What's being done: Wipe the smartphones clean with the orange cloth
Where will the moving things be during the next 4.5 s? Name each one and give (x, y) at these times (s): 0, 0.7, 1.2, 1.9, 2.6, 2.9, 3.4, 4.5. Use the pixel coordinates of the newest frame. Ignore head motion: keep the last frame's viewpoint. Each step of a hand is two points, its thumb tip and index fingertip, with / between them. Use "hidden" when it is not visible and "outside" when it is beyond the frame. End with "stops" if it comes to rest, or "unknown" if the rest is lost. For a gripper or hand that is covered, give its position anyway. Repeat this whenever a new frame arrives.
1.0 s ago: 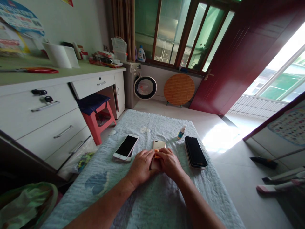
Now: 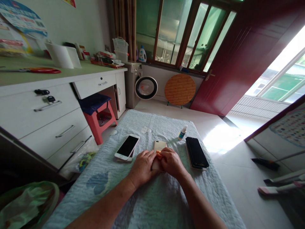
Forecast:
small orange cloth: (159, 154) (162, 153) (162, 153) (160, 159) (163, 152) (162, 164) (163, 154) (155, 164)
right hand: (162, 157)/(158, 160) (166, 156)/(161, 156) (166, 156)/(161, 155) (163, 159)/(163, 164) (165, 156)/(161, 157) (164, 164)/(164, 167) (165, 156)/(162, 158) (160, 165)/(153, 168)

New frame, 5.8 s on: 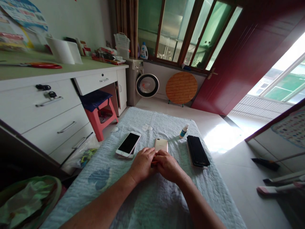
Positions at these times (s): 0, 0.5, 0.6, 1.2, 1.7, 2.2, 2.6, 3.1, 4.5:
small orange cloth: hidden hidden hidden (164, 151) (156, 159) (163, 167) (168, 154) (157, 153) (163, 154)
left hand: (158, 167)/(159, 153) (157, 167)/(158, 152) (157, 167)/(158, 152) (163, 170)/(159, 154) (162, 168)/(159, 154) (157, 169)/(158, 153) stops
right hand: (159, 165)/(150, 164) (158, 163)/(152, 163) (158, 164)/(152, 164) (167, 154)/(162, 156) (160, 163)/(154, 166) (167, 168)/(159, 172) (172, 155)/(166, 158) (158, 155)/(155, 156) (167, 155)/(164, 159)

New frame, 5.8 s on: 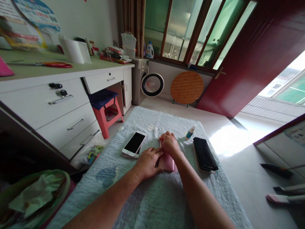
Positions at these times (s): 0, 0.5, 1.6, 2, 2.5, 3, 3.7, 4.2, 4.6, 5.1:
small orange cloth: (162, 138) (170, 142) (163, 140) (160, 139) (160, 141) (162, 145) (164, 152) (166, 148) (164, 148) (163, 147)
left hand: (164, 171)/(165, 153) (163, 170)/(164, 156) (164, 170)/(165, 154) (165, 170)/(163, 159) (163, 169)/(163, 147) (162, 169)/(162, 145) (165, 170)/(164, 156) stops
right hand: (162, 138)/(161, 141) (171, 140)/(171, 142) (158, 151)/(156, 150) (161, 139)/(159, 140) (159, 146)/(157, 148) (158, 159)/(155, 158) (169, 152)/(164, 154) (169, 149)/(164, 148) (168, 151)/(162, 150) (167, 150)/(160, 150)

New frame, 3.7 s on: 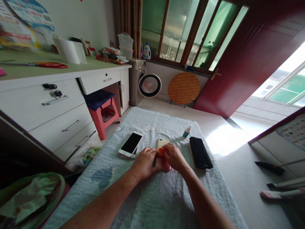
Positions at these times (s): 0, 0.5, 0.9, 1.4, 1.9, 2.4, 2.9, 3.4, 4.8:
small orange cloth: (161, 151) (163, 147) stops
right hand: (165, 151)/(161, 154) (166, 149)/(161, 148) (165, 150)/(158, 150) (163, 150)/(157, 150) (167, 147)/(161, 147) (164, 150)/(157, 150) (164, 150)/(158, 148) stops

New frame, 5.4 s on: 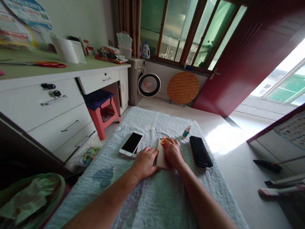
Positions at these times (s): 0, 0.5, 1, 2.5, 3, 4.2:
small orange cloth: (163, 142) (164, 145) (165, 156) (156, 139) (167, 139) (160, 141)
right hand: (166, 144)/(161, 140) (166, 147)/(162, 144) (167, 159)/(161, 156) (158, 142)/(155, 141) (169, 141)/(167, 143) (161, 144)/(158, 144)

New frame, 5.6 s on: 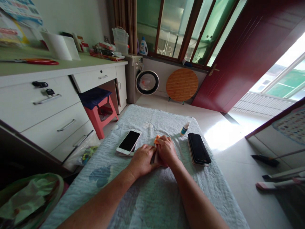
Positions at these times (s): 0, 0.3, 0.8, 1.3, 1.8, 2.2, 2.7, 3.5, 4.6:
small orange cloth: (157, 140) (157, 140) (157, 140) (155, 143) (166, 139) (165, 141) (164, 152) (167, 155) (162, 159)
right hand: (158, 143)/(155, 144) (158, 143)/(156, 143) (158, 144)/(155, 143) (157, 144)/(152, 146) (169, 141)/(166, 142) (167, 141)/(163, 143) (167, 153)/(159, 156) (171, 156)/(164, 158) (161, 161)/(159, 164)

